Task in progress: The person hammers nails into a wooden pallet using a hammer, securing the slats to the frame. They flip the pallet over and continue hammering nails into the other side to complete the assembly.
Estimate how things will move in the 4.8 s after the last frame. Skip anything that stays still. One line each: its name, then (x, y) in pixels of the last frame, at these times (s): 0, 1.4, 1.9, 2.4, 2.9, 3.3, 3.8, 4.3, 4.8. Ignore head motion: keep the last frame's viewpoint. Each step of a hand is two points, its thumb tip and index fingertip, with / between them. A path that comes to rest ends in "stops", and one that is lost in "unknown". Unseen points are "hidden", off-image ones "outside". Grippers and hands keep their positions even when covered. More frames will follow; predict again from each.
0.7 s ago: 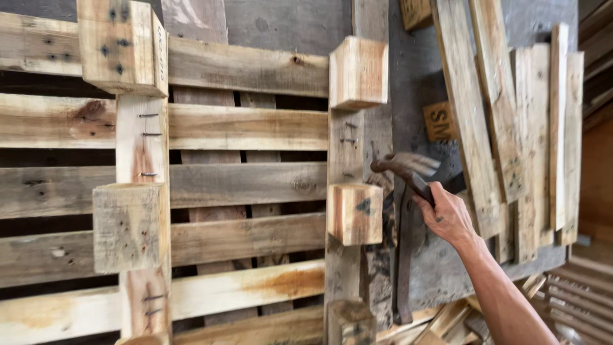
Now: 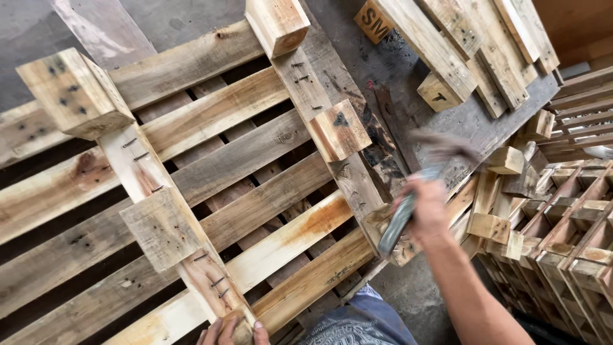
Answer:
claw hammer with dark handle: (421, 187) (411, 220) (373, 230) (320, 262) (366, 250) (449, 268) (523, 262) (485, 237) (437, 251)
left hand: (254, 326)/(229, 319) (271, 335)/(252, 317) (273, 336)/(250, 315) (268, 336)/(244, 317) (268, 340)/(250, 319) (264, 341)/(250, 322) (264, 344)/(251, 323) (266, 344)/(255, 325) (266, 344)/(257, 326)
right hand: (407, 183)/(411, 181) (393, 219)/(395, 221) (355, 237)/(362, 232) (311, 260)/(316, 258) (352, 240)/(358, 243) (413, 237)/(409, 247) (484, 243)/(480, 258) (466, 233)/(460, 249) (398, 258)/(401, 264)

